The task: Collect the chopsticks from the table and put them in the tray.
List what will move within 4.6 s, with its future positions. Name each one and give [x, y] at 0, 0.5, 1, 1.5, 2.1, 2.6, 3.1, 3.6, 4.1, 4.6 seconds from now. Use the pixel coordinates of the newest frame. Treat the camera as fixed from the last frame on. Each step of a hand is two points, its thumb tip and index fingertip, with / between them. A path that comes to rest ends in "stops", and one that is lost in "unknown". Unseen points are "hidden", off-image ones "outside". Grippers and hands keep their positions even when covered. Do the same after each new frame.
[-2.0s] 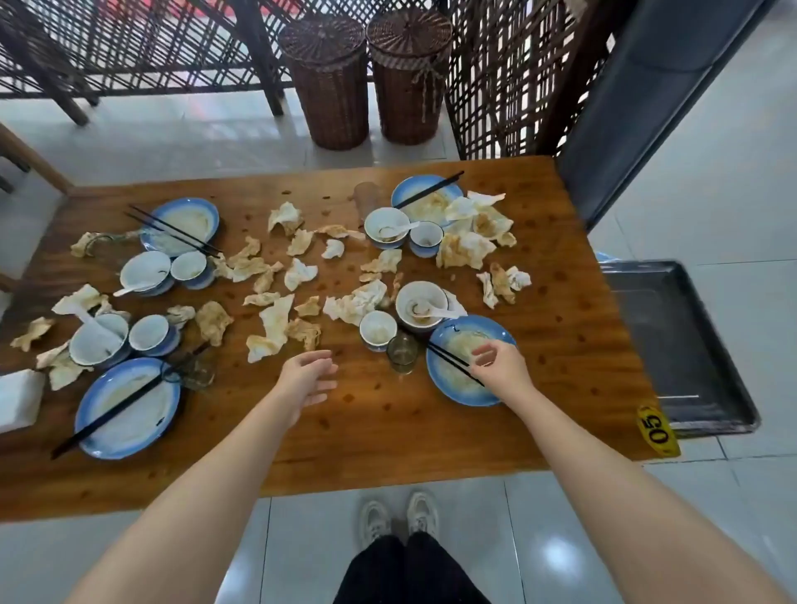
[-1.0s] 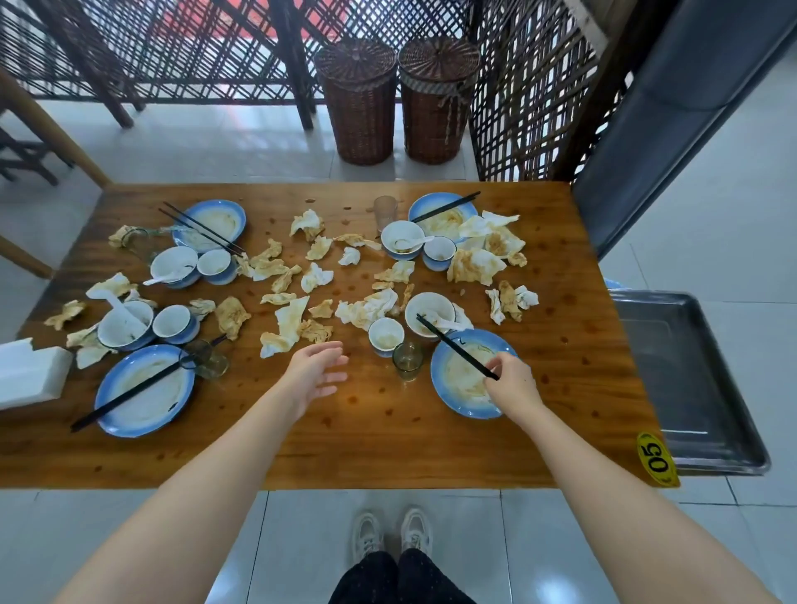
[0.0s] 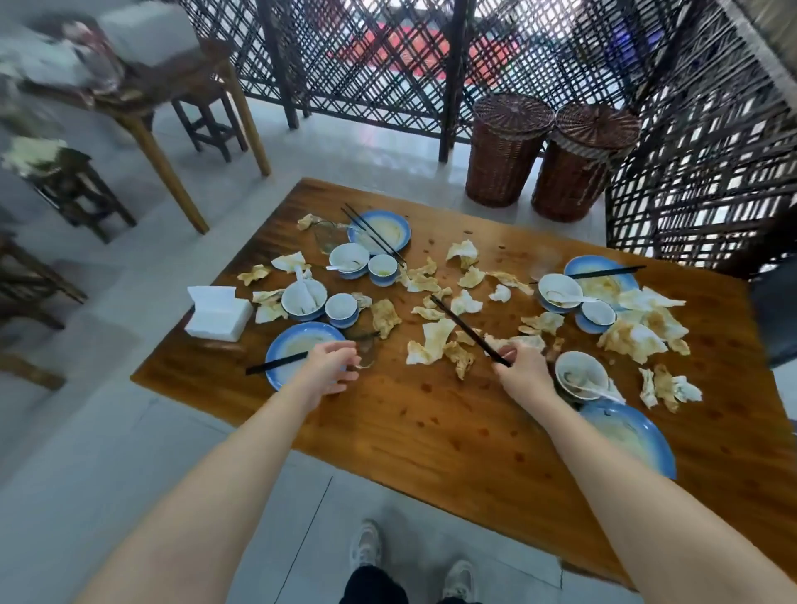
pair of black chopsticks: [472, 331] [424, 323] [427, 324] [430, 305] [458, 274] [485, 252] [474, 255] [484, 265] [487, 263] [526, 287]
pair of black chopsticks: [300, 356] [300, 356] [312, 356] [303, 345] [354, 271] [372, 221] [386, 232] [392, 230] [397, 182] [414, 198]
pair of black chopsticks: [374, 234] [374, 234] [374, 234] [374, 234] [374, 234] [374, 234] [374, 234] [380, 231] [401, 184] [419, 195]
left hand: [354, 349]/[358, 344] [307, 346]/[308, 334] [314, 355]/[316, 347] [301, 343]/[303, 343] [349, 287]/[344, 283] [367, 239]/[366, 235] [373, 239]/[388, 233] [387, 234]/[389, 234] [404, 188]/[401, 190] [424, 189]/[426, 200]
right hand: [493, 364]/[496, 353] [441, 353]/[444, 344] [439, 353]/[441, 344] [437, 338]/[444, 333] [468, 308]/[475, 300] [489, 283]/[496, 277] [477, 282]/[481, 276] [485, 294]/[489, 286] [487, 295]/[492, 288] [522, 322]/[531, 316]

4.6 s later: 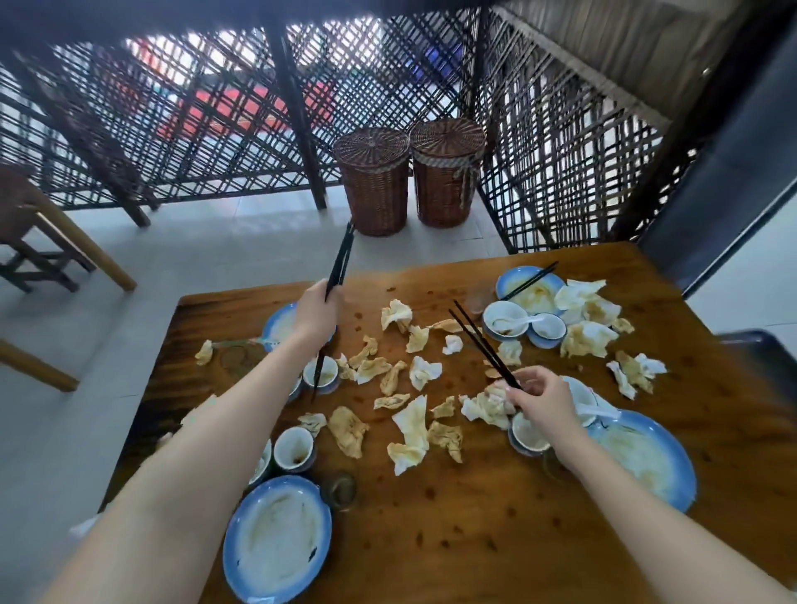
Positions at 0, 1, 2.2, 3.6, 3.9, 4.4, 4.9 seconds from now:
pair of black chopsticks: [488, 349] [604, 345] [526, 271] [554, 260] [599, 306] [708, 381] outside
pair of black chopsticks: [330, 299] [487, 398] [444, 352] [438, 350] [462, 353] [557, 383] [746, 434]
pair of black chopsticks: [333, 293] [485, 395] [442, 347] [436, 346] [460, 348] [557, 377] [748, 427]
pair of black chopsticks: [528, 283] [528, 283] [528, 283] [560, 265] [603, 309] [709, 385] outside
left hand: [337, 285]/[343, 294] [503, 376]/[505, 373] [452, 326]/[451, 326] [443, 325]/[444, 323] [468, 325]/[469, 322] [570, 364]/[573, 356] [769, 419]/[759, 410]
right hand: [501, 387]/[509, 379] [630, 389]/[637, 379] [544, 297]/[541, 287] [560, 272]/[559, 275] [585, 299]/[582, 307] [688, 375]/[676, 365] outside

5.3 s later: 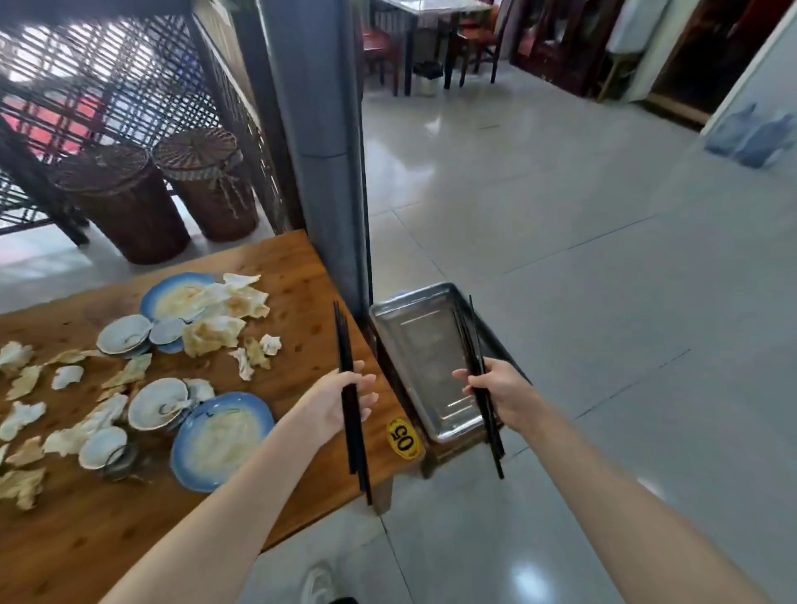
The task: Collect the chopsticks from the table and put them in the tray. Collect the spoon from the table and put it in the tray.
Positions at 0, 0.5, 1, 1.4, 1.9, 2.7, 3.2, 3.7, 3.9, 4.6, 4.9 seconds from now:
pair of black chopsticks: [481, 387] [520, 350] [525, 308] [504, 312] [489, 332] [474, 331] stops
pair of black chopsticks: [351, 401] [409, 353] [422, 321] [419, 322] [427, 334] [429, 345] [457, 355] [463, 339] [456, 335] stops
pair of black chopsticks: [349, 395] [407, 349] [419, 319] [415, 320] [424, 334] [426, 343] [454, 352] [461, 339] [455, 335] stops
pair of black chopsticks: [483, 390] [522, 351] [527, 309] [506, 310] [492, 331] [478, 330] stops
left hand: [363, 379]/[367, 369] [421, 330]/[426, 323] [435, 295]/[437, 295] [427, 295]/[428, 293] [433, 316]/[435, 310] [435, 326]/[437, 322] [468, 342]/[462, 340] [477, 334]/[466, 334] [477, 317]/[469, 317] [376, 338]/[377, 327] [301, 409]/[294, 391]
right hand: [471, 383]/[460, 373] [517, 332]/[504, 339] [512, 303]/[513, 297] [497, 310]/[496, 307] [484, 331]/[482, 327] [486, 334]/[482, 332] [512, 335]/[497, 325] [519, 322]/[506, 313] [516, 312]/[503, 303] [447, 313]/[424, 298] [390, 346]/[365, 334]

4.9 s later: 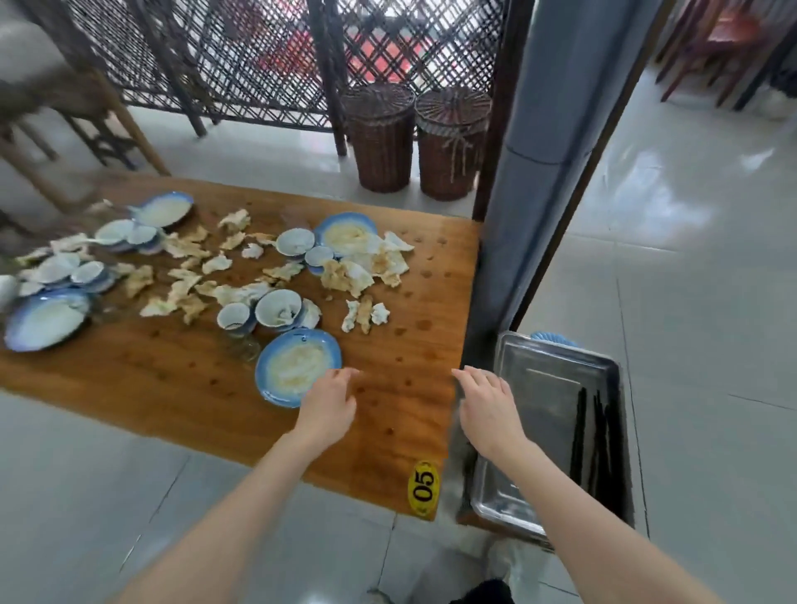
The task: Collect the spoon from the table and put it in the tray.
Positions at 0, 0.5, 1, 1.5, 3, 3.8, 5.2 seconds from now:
white ceramic spoon: [288, 316] [288, 316] [288, 316] [283, 316] [129, 267] [131, 261] [318, 393]
white ceramic spoon: hidden [60, 258] [60, 258] [60, 258] [60, 258] [66, 265] [286, 343]
left hand: [351, 392]/[359, 371] [227, 427]/[233, 398] [167, 394]/[161, 370] [166, 354]/[165, 338] [37, 275]/[46, 270] [61, 247]/[56, 242] [243, 354]/[262, 352]
right hand: [467, 396]/[453, 366] [349, 389]/[333, 362] [304, 334]/[289, 315] [294, 324]/[286, 321] [138, 275]/[136, 267] [128, 268]/[135, 266] [306, 421]/[320, 407]

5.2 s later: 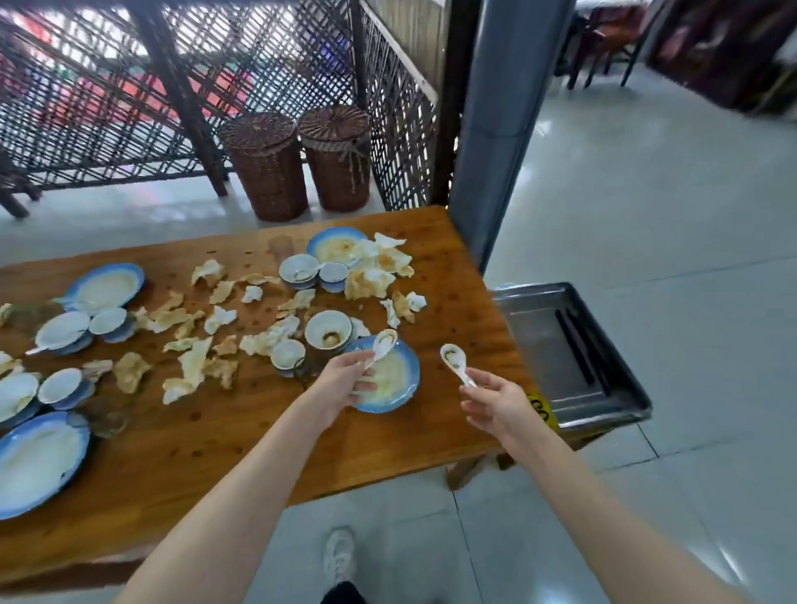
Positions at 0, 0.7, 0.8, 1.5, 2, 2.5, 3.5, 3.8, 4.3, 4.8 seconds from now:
white ceramic spoon: [456, 362] [558, 334] [561, 322] [600, 315] [608, 317] [576, 317] stops
white ceramic spoon: [382, 345] [482, 312] [486, 301] [520, 293] [538, 314] [534, 319] [573, 320] stops
left hand: [365, 364]/[374, 358] [476, 320]/[481, 314] [481, 309]/[485, 302] [524, 295]/[529, 286] [550, 309]/[553, 303] [548, 310]/[551, 306] [593, 306]/[583, 308] [565, 284]/[556, 284] [479, 291]/[476, 288] [391, 310]/[387, 304]
right hand: [462, 387]/[463, 373] [559, 353]/[561, 342] [562, 341]/[565, 331] [608, 316]/[607, 315] [615, 315]/[610, 315] [598, 329]/[591, 326] [654, 318]/[647, 318] [627, 290]/[622, 289] [558, 285]/[555, 278] [473, 277]/[471, 271]

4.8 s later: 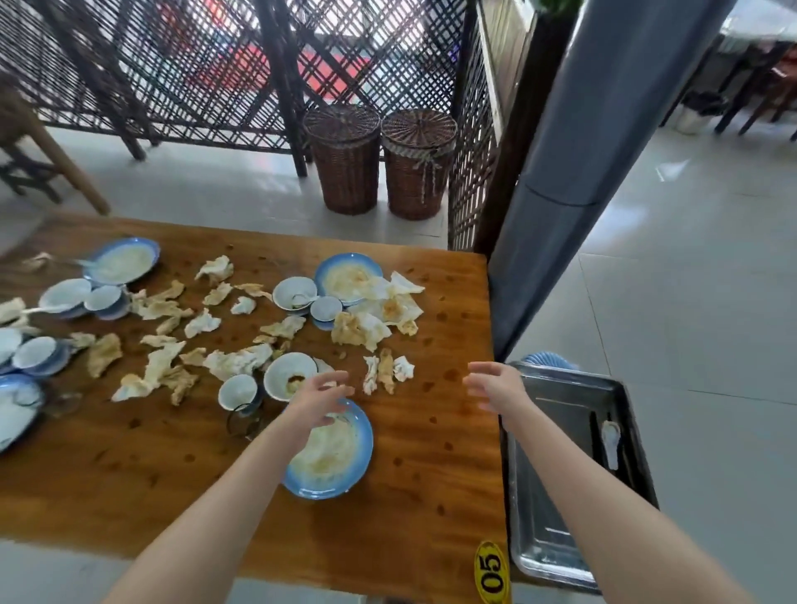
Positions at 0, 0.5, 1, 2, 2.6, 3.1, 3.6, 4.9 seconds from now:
white ceramic spoon: [304, 300] [304, 300] [301, 296] [228, 289] [154, 279] [159, 288] [149, 297] [432, 480]
white ceramic spoon: [52, 308] [52, 308] [52, 308] [52, 308] [52, 308] [59, 303] [67, 289] [360, 399]
left hand: [350, 389]/[351, 378] [242, 347]/[244, 341] [196, 312]/[202, 309] [130, 344]/[139, 339] [30, 323]/[37, 317] [45, 307]/[54, 308] [57, 311]/[71, 300] [345, 420]/[355, 405]
right hand: [466, 376]/[467, 367] [354, 324]/[354, 316] [319, 301]/[324, 297] [234, 301]/[228, 298] [168, 297]/[162, 292] [171, 303]/[169, 300] [157, 315]/[161, 310] [424, 515]/[425, 502]

